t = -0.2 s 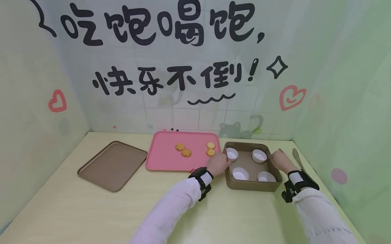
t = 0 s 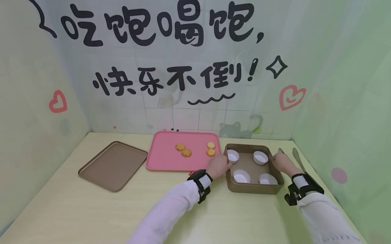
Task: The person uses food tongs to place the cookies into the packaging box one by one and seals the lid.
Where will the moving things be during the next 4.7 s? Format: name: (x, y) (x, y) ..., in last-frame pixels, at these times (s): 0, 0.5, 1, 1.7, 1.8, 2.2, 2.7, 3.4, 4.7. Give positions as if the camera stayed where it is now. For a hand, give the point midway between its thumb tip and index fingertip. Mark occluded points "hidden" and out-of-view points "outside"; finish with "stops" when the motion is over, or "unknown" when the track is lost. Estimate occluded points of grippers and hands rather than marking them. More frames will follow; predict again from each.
brown square tin box with paper cups: (252, 168) (255, 179) (255, 189) (244, 196) (240, 196) (226, 195) (210, 195) (202, 195) (201, 196)
left hand: (224, 163) (224, 173) (223, 183) (210, 191) (207, 190) (194, 187) (179, 186) (172, 186) (173, 186)
right hand: (268, 159) (272, 169) (274, 178) (264, 185) (261, 185) (248, 184) (233, 184) (227, 182) (290, 166)

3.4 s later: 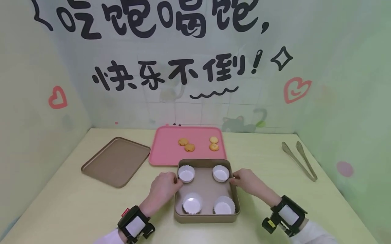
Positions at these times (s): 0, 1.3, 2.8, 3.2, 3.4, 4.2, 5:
brown food tongs: (301, 161) (300, 158) (256, 141) (231, 147) (226, 148) (222, 148) (222, 149)
right hand: (230, 177) (294, 161) (252, 148) (231, 151) (227, 153) (223, 154) (222, 154)

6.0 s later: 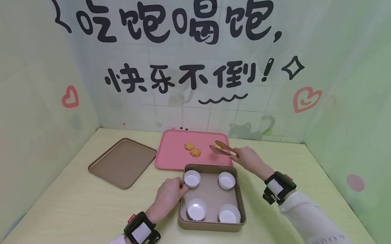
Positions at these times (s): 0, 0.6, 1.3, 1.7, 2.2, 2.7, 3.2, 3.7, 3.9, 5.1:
brown food tongs: (230, 151) (214, 169) (207, 176) (207, 175) (224, 154) (230, 144) (231, 147) (231, 148) (231, 148) (235, 151)
small golden cookie: (218, 147) (199, 165) (192, 175) (192, 182) stops
right hand: (229, 157) (217, 173) (210, 180) (210, 178) (222, 160) (229, 150) (230, 152) (230, 151) (230, 152) (233, 157)

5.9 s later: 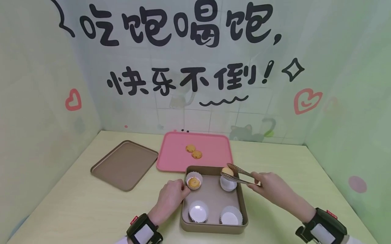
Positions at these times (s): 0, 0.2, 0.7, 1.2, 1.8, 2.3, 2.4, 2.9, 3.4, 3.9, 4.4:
brown food tongs: (246, 178) (246, 181) (241, 180) (241, 178) (237, 169) (219, 152) (215, 152) (208, 153) (207, 153) (207, 153) (212, 155)
small pale cookie: (227, 172) (228, 176) (227, 179) (229, 179) (227, 184) stops
right hand: (247, 182) (247, 185) (243, 183) (243, 180) (237, 172) (220, 156) (218, 155) (210, 155) (207, 156) (208, 155) (214, 157)

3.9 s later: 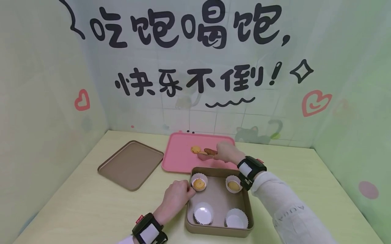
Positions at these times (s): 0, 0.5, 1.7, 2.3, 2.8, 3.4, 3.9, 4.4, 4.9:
brown food tongs: (213, 155) (218, 156) (223, 206) (224, 167) (212, 152) (208, 149) stops
chocolate chip cookie: (203, 154) (203, 155) (203, 208) (202, 215) stops
right hand: (213, 156) (220, 159) (227, 206) (226, 173) (215, 155) (208, 152) stops

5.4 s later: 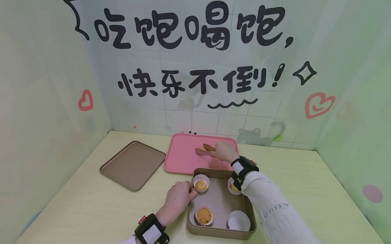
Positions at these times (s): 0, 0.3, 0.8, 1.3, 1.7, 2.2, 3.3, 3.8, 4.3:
brown food tongs: (211, 151) (211, 151) (216, 149) (236, 159) (255, 186) (262, 213) (261, 201) (276, 155) (266, 155)
chocolate chip cookie: (203, 150) (203, 149) (206, 146) (219, 155) (232, 183) (239, 212) (239, 223) stops
right hand: (211, 154) (211, 154) (217, 152) (235, 163) (254, 190) (263, 214) (265, 203) (274, 163) (260, 157)

